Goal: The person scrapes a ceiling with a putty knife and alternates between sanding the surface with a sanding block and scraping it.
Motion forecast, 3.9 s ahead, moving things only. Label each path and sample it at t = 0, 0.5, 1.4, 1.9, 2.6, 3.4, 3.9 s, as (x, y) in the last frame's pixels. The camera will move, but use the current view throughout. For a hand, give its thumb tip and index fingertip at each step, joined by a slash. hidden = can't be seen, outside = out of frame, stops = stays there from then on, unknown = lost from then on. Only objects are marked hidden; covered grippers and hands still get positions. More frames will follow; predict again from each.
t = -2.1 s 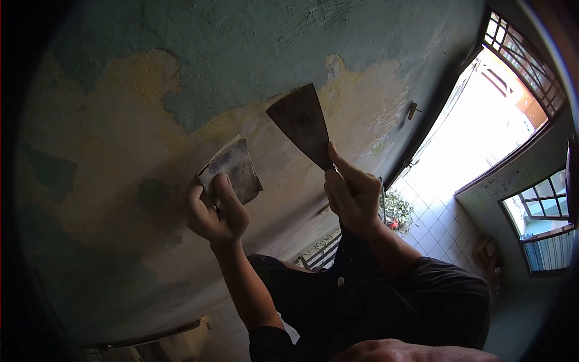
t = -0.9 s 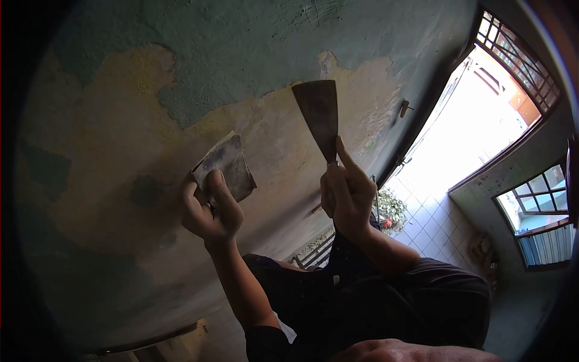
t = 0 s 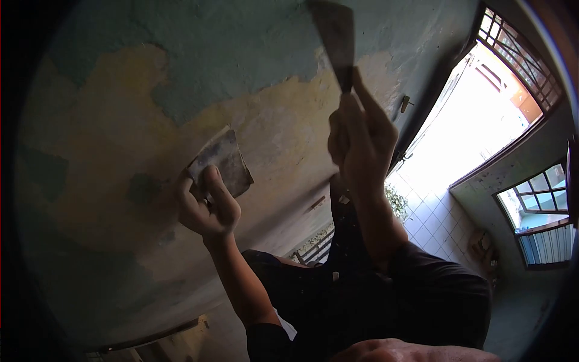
metal putty knife: (342, 63) (319, 119) (296, 161) (265, 213) (269, 228) hidden hidden
folded gray sandpaper: (223, 164) (226, 164) (189, 177) (237, 244) (280, 261) (54, 217) (44, 213)
left hand: (211, 173)/(193, 170) (215, 171)/(197, 169) (183, 177)/(168, 177) (209, 231)/(192, 224) (258, 242)/(263, 247) unknown
right hand: (352, 101)/(351, 70) (326, 154)/(332, 121) (316, 200)/(314, 158) (295, 236)/(277, 205) (300, 252)/(287, 221) unknown

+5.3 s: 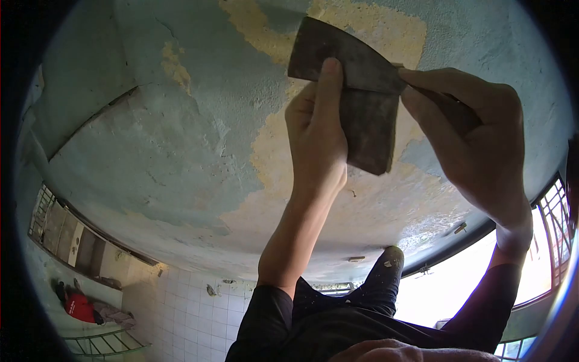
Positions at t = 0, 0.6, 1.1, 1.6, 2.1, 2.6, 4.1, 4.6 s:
metal putty knife: (371, 71) (377, 71) (372, 64) (376, 62) (381, 64) (393, 69) (348, 103) (349, 103)
folded gray sandpaper: (366, 127) (368, 128) (366, 118) (367, 119) (368, 121) (374, 121) (371, 101) (375, 101)
left hand: (327, 70)/(358, 76) (329, 68)/(356, 72) (324, 50)/(355, 85) (327, 49)/(361, 79) (333, 54)/(358, 62) (344, 43)/(373, 75) (331, 68)/(344, 87) (330, 65)/(346, 90)
right hand: (420, 98)/(409, 79) (420, 95)/(407, 76) (422, 96)/(410, 78) (424, 89)/(412, 70) (422, 86)/(413, 71) (430, 104)/(419, 72) (343, 149)/(345, 143) (348, 141)/(343, 137)

